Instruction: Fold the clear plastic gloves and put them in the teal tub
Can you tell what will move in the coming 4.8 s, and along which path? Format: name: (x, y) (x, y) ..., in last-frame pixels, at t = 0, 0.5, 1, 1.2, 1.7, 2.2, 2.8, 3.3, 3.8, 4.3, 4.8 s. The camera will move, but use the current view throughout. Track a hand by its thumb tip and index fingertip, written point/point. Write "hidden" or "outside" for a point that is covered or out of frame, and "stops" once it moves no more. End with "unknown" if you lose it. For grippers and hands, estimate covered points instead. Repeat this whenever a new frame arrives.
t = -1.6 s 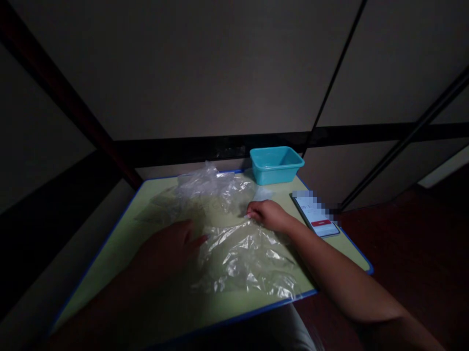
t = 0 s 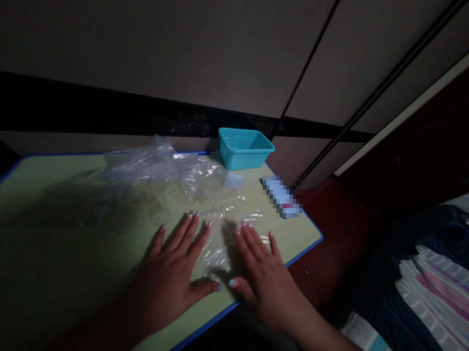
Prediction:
clear plastic glove: (221, 252) (226, 249) (235, 252) (232, 265) (238, 249) (238, 246) (232, 246) stops
left hand: (217, 279)/(211, 229) (221, 284)/(218, 236) (222, 289)/(212, 235) (221, 288)/(210, 234) (226, 289)/(227, 240) (220, 286)/(229, 247) (214, 272)/(221, 240) (213, 269)/(220, 236) stops
right hand: (231, 282)/(236, 232) (245, 262)/(245, 223) (237, 218)/(235, 194) (223, 257)/(210, 223) (236, 198)/(239, 194) (229, 201)/(232, 201) (225, 220)/(232, 222) (225, 205)/(226, 193) unknown

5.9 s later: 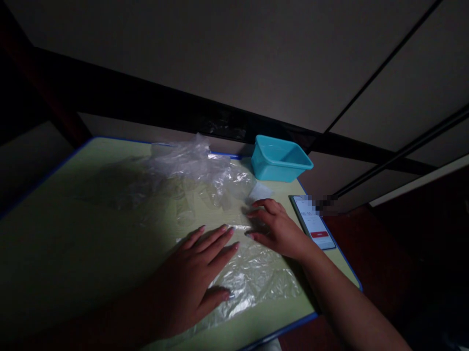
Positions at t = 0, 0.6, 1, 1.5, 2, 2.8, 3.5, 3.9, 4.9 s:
left hand: (224, 290)/(241, 252) (223, 290)/(242, 251) (222, 287)/(241, 251) (223, 288)/(240, 250) (223, 287)/(240, 250) (219, 282)/(238, 245) (222, 283)/(239, 244) (225, 287)/(235, 241) (222, 275)/(238, 235)
right hand: (251, 237)/(247, 217) (255, 224)/(248, 209) (255, 225)/(251, 212) (255, 236)/(255, 241) (253, 248)/(253, 254) (256, 246)/(252, 252) (247, 248)/(235, 217) (239, 254)/(228, 222) (261, 239)/(251, 215)

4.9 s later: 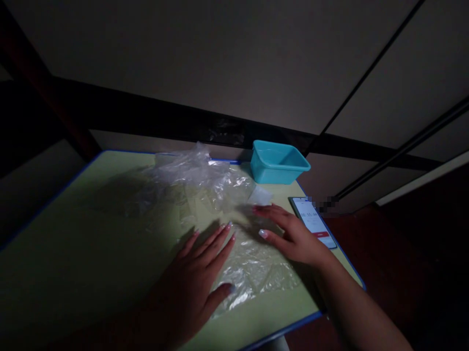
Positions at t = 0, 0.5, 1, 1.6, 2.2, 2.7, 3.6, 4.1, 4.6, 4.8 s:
clear plastic glove: (247, 263) (227, 262) (224, 257) (236, 249) (241, 249) (238, 238) (240, 234) (241, 236) (238, 239) (237, 241)
left hand: (224, 276)/(237, 237) (178, 231)/(207, 204) (188, 234)/(207, 205) (223, 285)/(236, 254) (229, 291)/(240, 249) (225, 272)/(241, 260) (227, 258)/(238, 243) (229, 255)/(240, 241) (231, 254)/(244, 251) (229, 255)/(242, 251)
right hand: (260, 239)/(249, 217) outside/(237, 328) outside/(233, 296) (267, 313)/(239, 279) (276, 330)/(240, 291) (261, 302)/(239, 262) (274, 236)/(256, 215) (275, 228)/(268, 226) (256, 252)/(251, 221) (249, 253)/(246, 233)

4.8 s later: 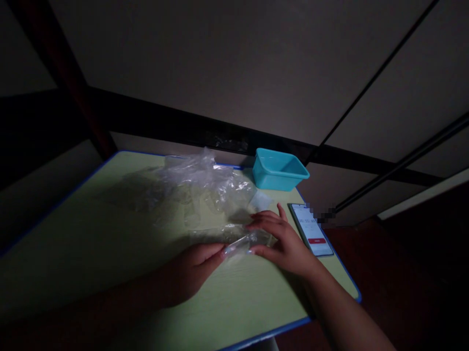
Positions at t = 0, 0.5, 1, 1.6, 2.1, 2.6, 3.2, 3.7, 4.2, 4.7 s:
left hand: (229, 253)/(241, 251) (221, 247)/(232, 225) (232, 325)/(253, 285) (232, 326)/(252, 271) (233, 321)/(252, 265) (232, 318)/(250, 262) (232, 299)/(244, 249) (231, 290)/(239, 249) stops
right hand: (248, 252)/(246, 233) (256, 230)/(252, 235) (249, 226)/(249, 232) (250, 233)/(253, 238) (250, 229)/(251, 233) (250, 227)/(250, 231) (249, 226)/(248, 230) (265, 246)/(257, 221) (278, 247)/(262, 223) (288, 234)/(288, 235)

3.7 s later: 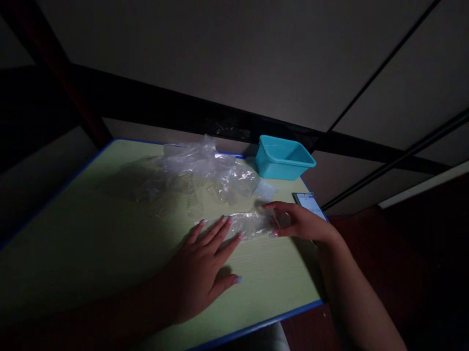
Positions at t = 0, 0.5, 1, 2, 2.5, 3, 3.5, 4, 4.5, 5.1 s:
clear plastic glove: (245, 225) (248, 224) (249, 223) (248, 223) (247, 224) (247, 222) (246, 222) (234, 231) (238, 226) (240, 225)
left hand: (237, 277)/(244, 238) (237, 275)/(245, 238) (236, 275)/(244, 238) (235, 274)/(246, 240) (236, 272)/(247, 241) (236, 272)/(247, 239) (236, 271)/(245, 235) (236, 268)/(231, 227) stops
right hand: (270, 235)/(261, 210) (284, 236)/(267, 212) (294, 223)/(293, 224) (295, 214)/(301, 215) (282, 211)/(285, 216) (284, 206)/(292, 214) (274, 206)/(275, 201) (231, 262)/(228, 219) (249, 238)/(245, 208) (263, 223)/(260, 199)

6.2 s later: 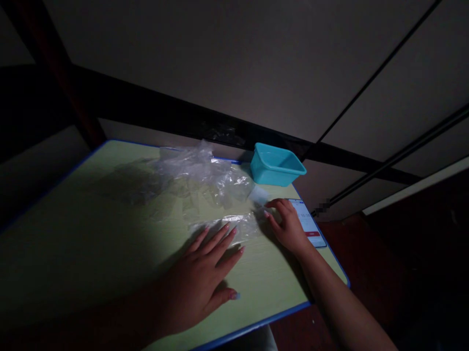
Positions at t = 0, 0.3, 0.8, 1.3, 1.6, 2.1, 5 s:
clear plastic glove: (236, 227) (236, 227) (236, 228) (237, 228) (236, 229) (234, 235) (224, 235)
left hand: (235, 290)/(245, 251) (234, 288)/(244, 250) (233, 294)/(245, 255) (234, 295)/(244, 251) (233, 288)/(236, 244) (232, 287)/(233, 242) unknown
right hand: (267, 214)/(264, 208) (267, 215)/(264, 209) (267, 214)/(273, 210) (263, 216)/(265, 201) (245, 242)/(243, 209) (235, 261)/(230, 221) (242, 270)/(227, 246)

